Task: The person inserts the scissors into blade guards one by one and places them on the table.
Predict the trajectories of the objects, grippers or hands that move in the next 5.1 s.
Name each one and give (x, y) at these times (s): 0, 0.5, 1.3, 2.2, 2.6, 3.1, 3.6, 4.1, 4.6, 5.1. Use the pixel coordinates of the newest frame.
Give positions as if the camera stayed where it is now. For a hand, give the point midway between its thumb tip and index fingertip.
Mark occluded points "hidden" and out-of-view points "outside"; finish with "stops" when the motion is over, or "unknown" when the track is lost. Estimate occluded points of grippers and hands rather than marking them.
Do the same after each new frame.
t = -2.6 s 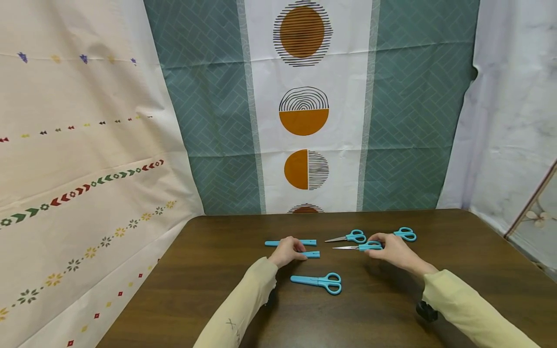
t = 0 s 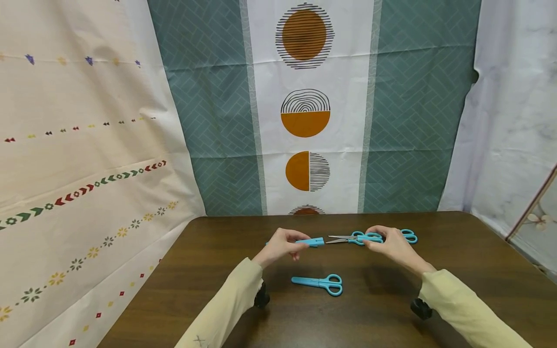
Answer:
blue-handled scissors: (359, 237) (358, 236) (353, 236) (346, 237) (344, 238) (342, 238) (342, 236) stops
right hand: (363, 241) (360, 239) (356, 239) (348, 240) (346, 239) (344, 240) (343, 236) stops

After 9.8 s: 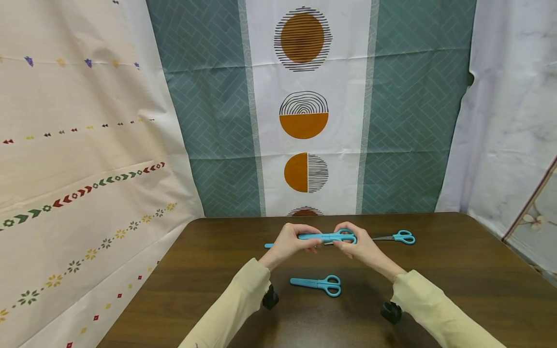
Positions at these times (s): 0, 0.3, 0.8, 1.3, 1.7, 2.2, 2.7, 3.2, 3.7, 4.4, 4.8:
blue-handled scissors: (333, 237) (331, 236) (329, 239) (329, 241) (329, 241) (327, 241) (326, 242) (325, 245) (322, 248) (322, 252) (320, 254)
blue blade guard: (316, 237) (314, 236) (312, 238) (311, 241) (311, 241) (309, 242) (309, 242) (309, 244) (306, 248) (306, 252) (304, 253)
left hand: (319, 239) (317, 238) (316, 241) (316, 243) (316, 242) (315, 243) (315, 244) (314, 246) (311, 249) (310, 253) (308, 256)
right hand: (332, 239) (330, 239) (327, 240) (327, 242) (328, 242) (329, 242) (328, 244) (327, 246) (324, 248) (333, 243) (340, 238)

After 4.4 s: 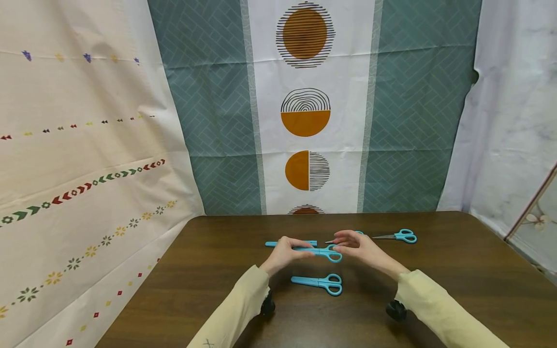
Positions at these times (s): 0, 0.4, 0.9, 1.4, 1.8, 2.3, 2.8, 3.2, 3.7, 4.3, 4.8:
blue-handled scissors: (323, 251) (321, 253) (321, 255) (321, 257) (320, 258) (319, 259) (319, 261) (320, 262) stops
blue blade guard: (307, 250) (305, 252) (306, 254) (306, 255) (305, 256) (304, 256) (304, 257) (305, 258) (306, 259) (308, 264) (310, 267)
blue-handled scissors: (332, 241) (332, 241) (332, 241) (332, 241) (332, 241) (332, 241) (332, 241) (332, 241) (356, 235) (357, 240) (362, 240)
left hand: (311, 252) (309, 254) (310, 256) (309, 258) (309, 260) (308, 261) (308, 261) (309, 263) (310, 263) (310, 267) (311, 270)
right hand: (334, 241) (341, 237) (349, 239) (355, 237) (356, 237) (356, 236) (355, 236) (354, 236) (355, 238) (355, 244) (359, 240)

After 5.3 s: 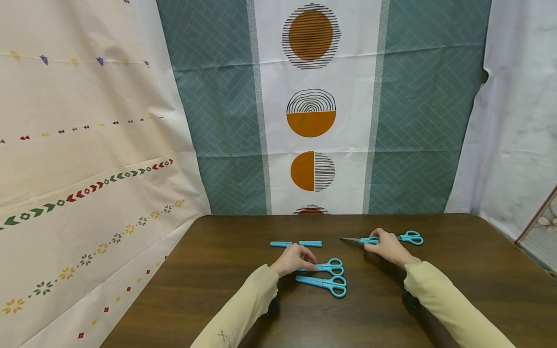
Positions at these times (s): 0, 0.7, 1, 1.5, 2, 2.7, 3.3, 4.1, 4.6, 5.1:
left hand: (315, 267) (312, 263) (309, 259) (302, 257) (292, 254) (285, 245) (280, 243) (279, 246) (280, 248) (286, 239)
right hand: (367, 243) (365, 242) (366, 241) (364, 238) (366, 235) (365, 233) (361, 238) (360, 232) stops

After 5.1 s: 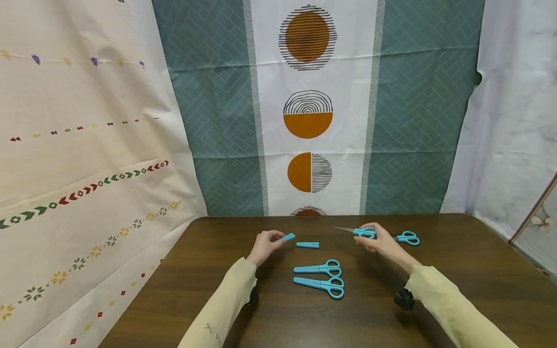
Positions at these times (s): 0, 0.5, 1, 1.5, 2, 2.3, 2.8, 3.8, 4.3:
blue-handled scissors: (356, 231) (357, 231) (354, 230) (352, 233) (353, 233) (355, 233) (353, 234) (345, 233) (342, 233)
blue blade guard: (285, 239) (287, 236) (294, 236) (296, 238) (299, 239) (303, 237) (304, 237) (311, 235) (314, 235)
left hand: (283, 240) (285, 237) (294, 238) (295, 240) (296, 241) (298, 240) (300, 239) (307, 237) (309, 237)
right hand: (357, 234) (357, 233) (355, 234) (354, 235) (354, 235) (357, 235) (355, 236) (346, 235) (343, 235)

